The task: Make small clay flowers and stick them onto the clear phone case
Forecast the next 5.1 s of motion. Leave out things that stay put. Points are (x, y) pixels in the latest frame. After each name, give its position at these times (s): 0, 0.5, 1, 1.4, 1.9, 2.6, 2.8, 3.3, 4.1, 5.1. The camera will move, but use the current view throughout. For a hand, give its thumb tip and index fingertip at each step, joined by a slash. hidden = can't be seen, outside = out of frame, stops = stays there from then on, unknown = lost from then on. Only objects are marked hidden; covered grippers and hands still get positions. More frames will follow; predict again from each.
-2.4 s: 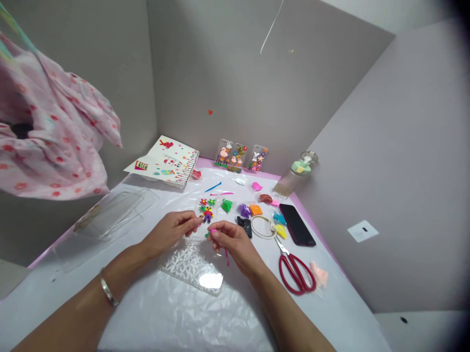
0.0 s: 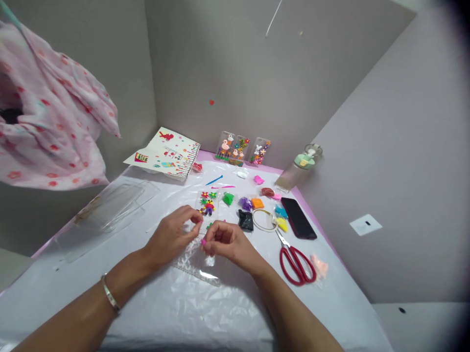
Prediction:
pink clay lump: (204, 242) (208, 232) stops
small pink clay petal: (201, 219) (200, 215) (193, 213) (194, 217) (194, 211) (188, 211) (189, 212) (188, 232) (193, 238) (193, 239)
left hand: (200, 223)/(201, 226) (202, 220)/(210, 214) (194, 208)/(196, 218) (199, 217)/(192, 218) (198, 212)/(196, 211) (193, 211)/(188, 215) (193, 212)/(188, 222) (189, 232)/(189, 237) (191, 240)/(192, 243) (192, 242)/(189, 245)
right hand: (201, 249)/(207, 245) (210, 230)/(206, 230) stops

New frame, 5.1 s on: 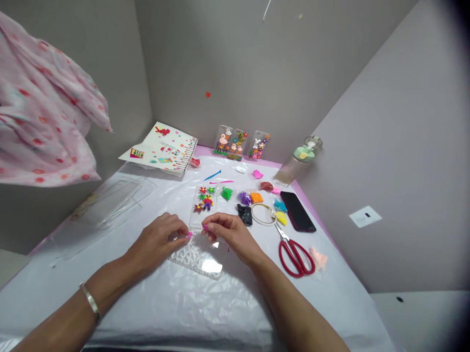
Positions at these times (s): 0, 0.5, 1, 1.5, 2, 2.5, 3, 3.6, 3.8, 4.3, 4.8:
pink clay lump: (206, 227) (203, 229) (202, 232) (194, 252) (206, 225) (208, 226) (209, 223) (204, 227) (203, 228) (202, 233) (208, 229)
small pink clay petal: hidden hidden hidden (185, 202) (192, 209) (196, 219) (195, 218) (201, 227) (200, 227) (194, 212) (192, 214)
left hand: (190, 237)/(187, 240) (190, 235)/(189, 233) (198, 234)/(203, 234) (189, 204)/(188, 205) (193, 212)/(196, 209) (198, 220)/(196, 217) (198, 220)/(198, 220) (202, 229)/(206, 226) (199, 229)/(204, 230) (195, 216)/(198, 214) (195, 216)/(200, 209)
right hand: (206, 225)/(203, 226) (204, 229)/(205, 229) (201, 233)/(206, 228) (195, 252)/(197, 246) (204, 228)/(203, 224) (204, 227)/(206, 225) (205, 227)/(206, 223) (204, 226)/(207, 223) (201, 229)/(206, 226) (199, 233)/(203, 227) (201, 228)/(206, 227)

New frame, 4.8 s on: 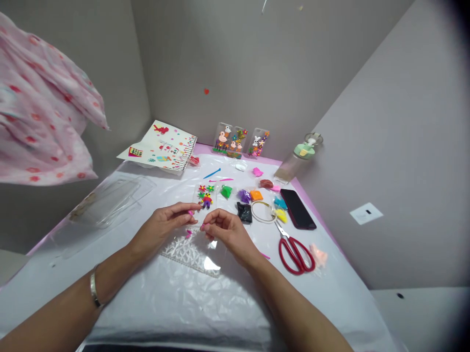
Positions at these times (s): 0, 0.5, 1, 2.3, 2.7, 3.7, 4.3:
pink clay lump: (206, 227) (206, 227) (206, 226) (205, 229) (204, 230) hidden (218, 232)
small pink clay petal: (191, 212) (189, 217) (191, 214) (191, 218) (193, 214) (192, 216) (198, 226)
left hand: (194, 214)/(199, 208) (192, 214)/(187, 223) (193, 214)/(191, 215) (193, 217)/(190, 222) (194, 216)/(194, 213) (195, 216)/(184, 233) (200, 225)/(200, 226)

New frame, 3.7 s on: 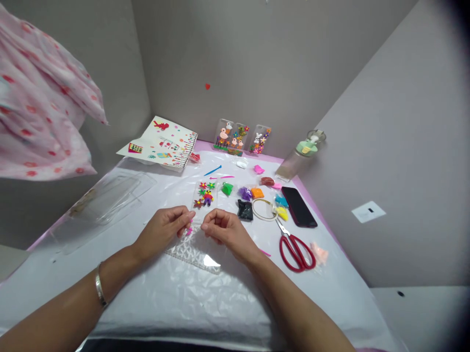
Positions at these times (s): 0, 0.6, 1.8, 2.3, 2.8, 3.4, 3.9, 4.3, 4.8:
small pink clay petal: (193, 213) (199, 223) (197, 227) (194, 229) (192, 231) stops
left hand: (196, 213)/(185, 230) (201, 222)/(201, 223) (199, 228)/(196, 228) (189, 213)/(186, 213) (186, 226)/(188, 227) (189, 227)/(189, 230) (189, 227)/(189, 230) (193, 220)/(196, 217) (200, 226)/(201, 226)
right hand: (199, 226)/(205, 227) (196, 226)/(201, 219) (199, 227)/(199, 230) (199, 231)/(197, 232) (198, 233)/(196, 234) (195, 235)/(195, 235) (191, 236)/(191, 236) (206, 221)/(202, 214) (196, 222)/(194, 211)

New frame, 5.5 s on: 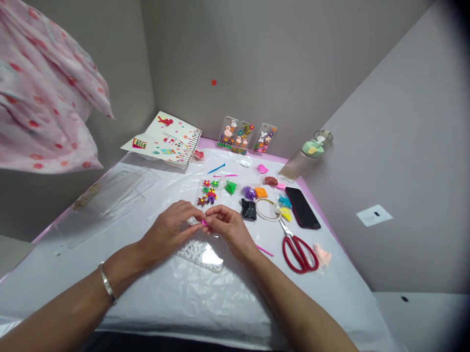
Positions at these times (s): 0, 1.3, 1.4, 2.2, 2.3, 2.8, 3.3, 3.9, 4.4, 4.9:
small pink clay petal: hidden (188, 206) (192, 208) (197, 217) (198, 221) (202, 219) (203, 219) stops
left hand: (203, 224)/(205, 223) (191, 203)/(181, 220) (194, 206)/(192, 215) (200, 214)/(202, 210) (201, 216)/(203, 211) (199, 212)/(201, 209) (203, 218)/(202, 218) (202, 226)/(204, 219) (202, 224)/(202, 216) (202, 226)/(203, 223)
right hand: (204, 218)/(206, 216) (201, 225)/(202, 226) (202, 223)/(202, 224) (203, 222)/(202, 223) (197, 229)/(200, 226) (203, 220)/(202, 223) (205, 217)/(203, 222) (200, 224)/(203, 227) (206, 219)/(205, 224) (205, 220)/(205, 225)

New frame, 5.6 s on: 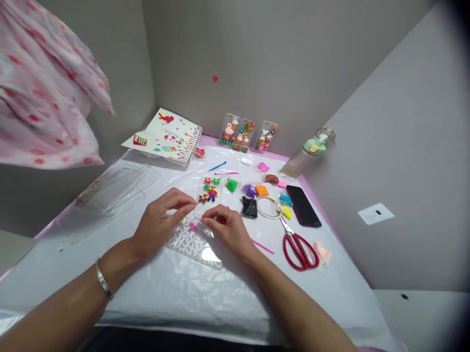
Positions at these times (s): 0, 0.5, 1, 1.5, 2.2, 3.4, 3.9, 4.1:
pink clay lump: hidden hidden hidden hidden (209, 225) (202, 222) (201, 236) (205, 224)
left hand: (195, 207)/(197, 208) (193, 205)/(196, 207) (195, 206)/(197, 207) (196, 207)/(198, 209) (209, 228)/(214, 220) (201, 221)/(205, 222) (196, 210)/(199, 210) (196, 207)/(204, 207)
right hand: (202, 220)/(202, 221) (200, 225)/(196, 224) (200, 226)/(196, 225) (200, 228)/(197, 226) (207, 222)/(202, 209) (203, 221)/(207, 218) (203, 235)/(202, 231) (206, 222)/(201, 221)

